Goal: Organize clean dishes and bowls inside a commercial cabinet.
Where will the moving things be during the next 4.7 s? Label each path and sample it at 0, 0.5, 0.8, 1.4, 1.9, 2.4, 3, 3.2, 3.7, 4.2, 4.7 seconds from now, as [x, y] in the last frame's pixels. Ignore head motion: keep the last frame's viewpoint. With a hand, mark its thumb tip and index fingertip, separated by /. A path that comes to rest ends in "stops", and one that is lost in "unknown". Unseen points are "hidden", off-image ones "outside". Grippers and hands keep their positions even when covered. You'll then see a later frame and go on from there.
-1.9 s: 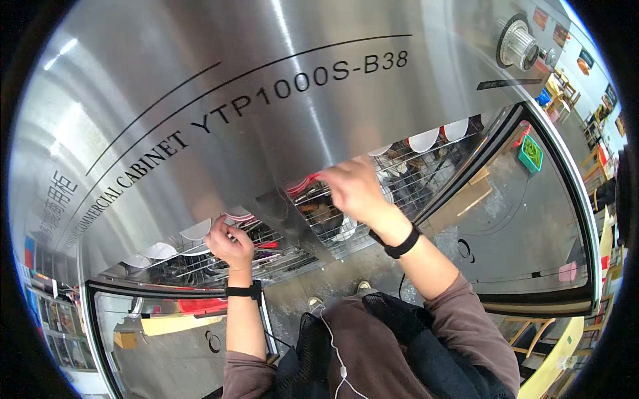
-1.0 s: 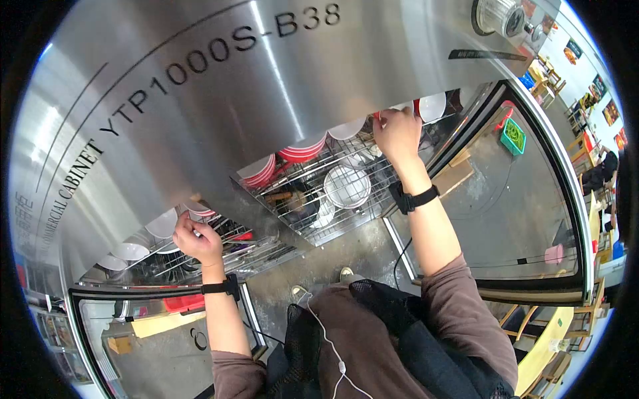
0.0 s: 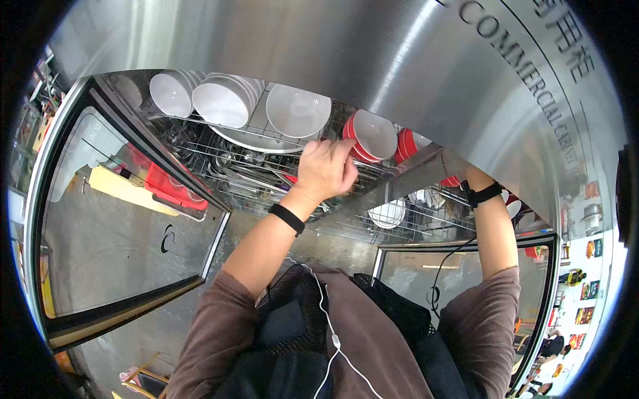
right hand: [459, 137]/[465, 126] [478, 168]/[482, 160] [513, 202]/[518, 205] [518, 205]/[519, 207] [454, 154]/[460, 142] [446, 123]/[451, 111] [480, 177]/[489, 167] [514, 199]/[519, 197] [516, 203]/[515, 207] [480, 193]/[485, 187] [444, 152]/[451, 142]

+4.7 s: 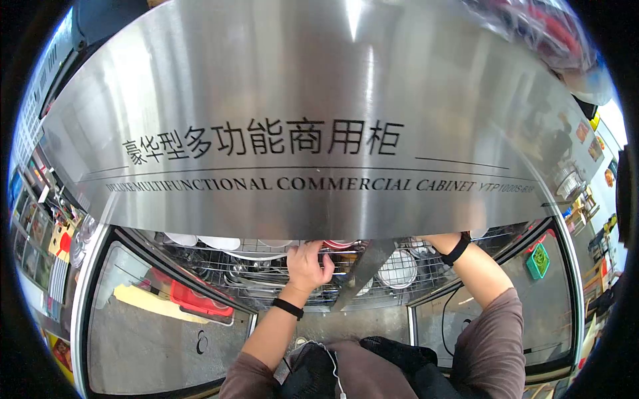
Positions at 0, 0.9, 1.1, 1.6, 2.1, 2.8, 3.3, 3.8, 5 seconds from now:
glass cabinet door with metal frame: [160, 324] [160, 324] [160, 324] [160, 324] [139, 320] [144, 324] [202, 376] [268, 332] [204, 308]
left hand: [324, 255]/[321, 240] [320, 252]/[322, 240] [319, 251]/[319, 243] [324, 279]/[324, 256] outside outside outside outside [140, 344]/[141, 340]
right hand: [396, 218]/[400, 206] [437, 240]/[436, 234] [452, 252]/[454, 249] [445, 306]/[446, 305] [401, 368]/[403, 366] outside outside [313, 394]/[324, 385] [188, 313]/[193, 303]

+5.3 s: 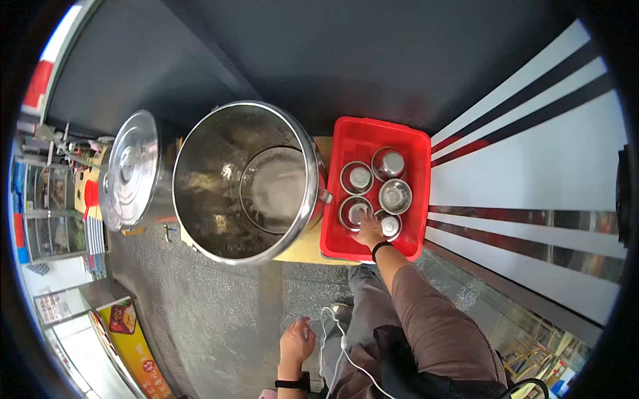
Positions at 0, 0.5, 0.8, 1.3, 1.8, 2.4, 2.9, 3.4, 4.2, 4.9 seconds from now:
small stainless steel bowl: [355, 212] [355, 212] [357, 233] [342, 264] [337, 266] [342, 256] [331, 266] [334, 268] [306, 288] [287, 363]
small stainless steel bowl: hidden hidden [358, 203] [357, 206] [362, 211] [351, 245] [333, 257] [336, 261] [308, 307] [288, 382]
small stainless steel bowl: hidden hidden hidden hidden hidden [362, 202] [356, 209] [360, 208] [309, 305] [288, 370]
left hand: [309, 331]/[307, 322] [309, 274]/[310, 266] [333, 246]/[325, 237] [327, 262]/[325, 269] [327, 258]/[324, 261] [333, 254]/[328, 260] [318, 270]/[314, 274] [320, 269]/[313, 254] [278, 287]/[292, 275] [275, 383]/[273, 371]
right hand: [354, 237]/[363, 209] [354, 225]/[363, 198] [358, 231]/[358, 217] [353, 224]/[357, 199] [361, 221]/[366, 199] [360, 230]/[348, 232] [350, 221]/[356, 198] [358, 222]/[371, 193] [333, 344]/[305, 275] [403, 371]/[412, 347]

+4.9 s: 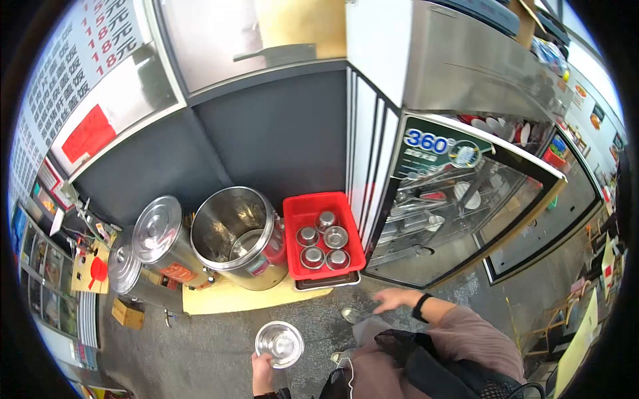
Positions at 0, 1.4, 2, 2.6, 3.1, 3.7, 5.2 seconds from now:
glass cabinet door with metal frame: [454, 204] [446, 225] [371, 266] stops
small stainless steel bowl: [280, 345] [466, 364] [508, 302] [528, 191] [509, 157] hidden hidden
small stainless steel bowl: [280, 345] [466, 364] [508, 302] [528, 191] [509, 157] hidden hidden
small stainless steel bowl: [280, 344] [462, 364] [501, 304] [521, 195] [501, 160] hidden hidden
left hand: [269, 356]/[266, 346] [458, 367]/[451, 357] [500, 307]/[495, 298] [531, 223]/[521, 216] [505, 209]/[495, 200] [483, 191]/[478, 171] [477, 180]/[471, 170]
right hand: [374, 313]/[374, 298] [484, 305]/[481, 298] [515, 277]/[508, 286] [535, 191]/[532, 195] [515, 161]/[514, 165] [496, 152]/[497, 148] [509, 144]/[509, 141]

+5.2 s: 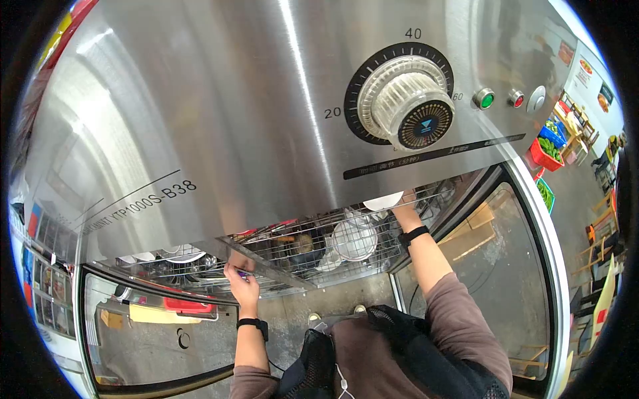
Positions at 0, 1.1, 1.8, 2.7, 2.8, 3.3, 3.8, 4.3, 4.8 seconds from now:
right hand: [384, 188]/[390, 179] [324, 204]/[328, 197] [391, 201]/[396, 195] [396, 196]/[397, 182] [389, 193]/[389, 183] [341, 203]/[346, 203] [374, 208]/[390, 204] [399, 206]/[408, 201] [395, 219]/[400, 220]

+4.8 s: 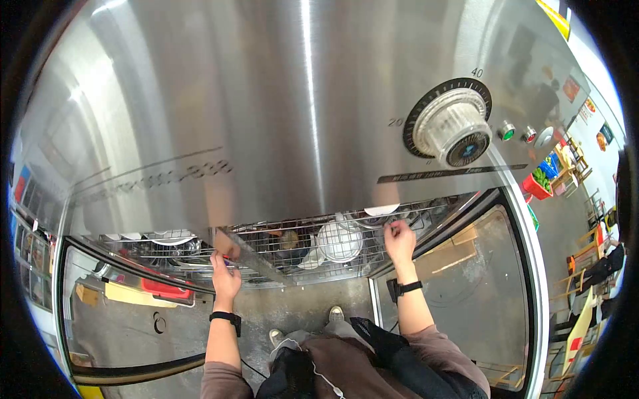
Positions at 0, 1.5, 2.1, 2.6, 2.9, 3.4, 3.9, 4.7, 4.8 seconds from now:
left hand: [234, 269]/[222, 251] [193, 374]/[191, 365] [161, 345]/[159, 337] [129, 266]/[123, 251] [120, 252]/[112, 238] [118, 247]/[106, 230] [121, 244]/[111, 230] [137, 254]/[137, 242] [146, 249]/[146, 234]
right hand: [388, 226]/[393, 228] [192, 308]/[193, 304] [184, 292]/[185, 289] [159, 259]/[163, 259] [133, 253]/[142, 249] [125, 229]/[127, 223] [129, 240]/[127, 233] [158, 224]/[162, 224] [162, 223]/[165, 220]

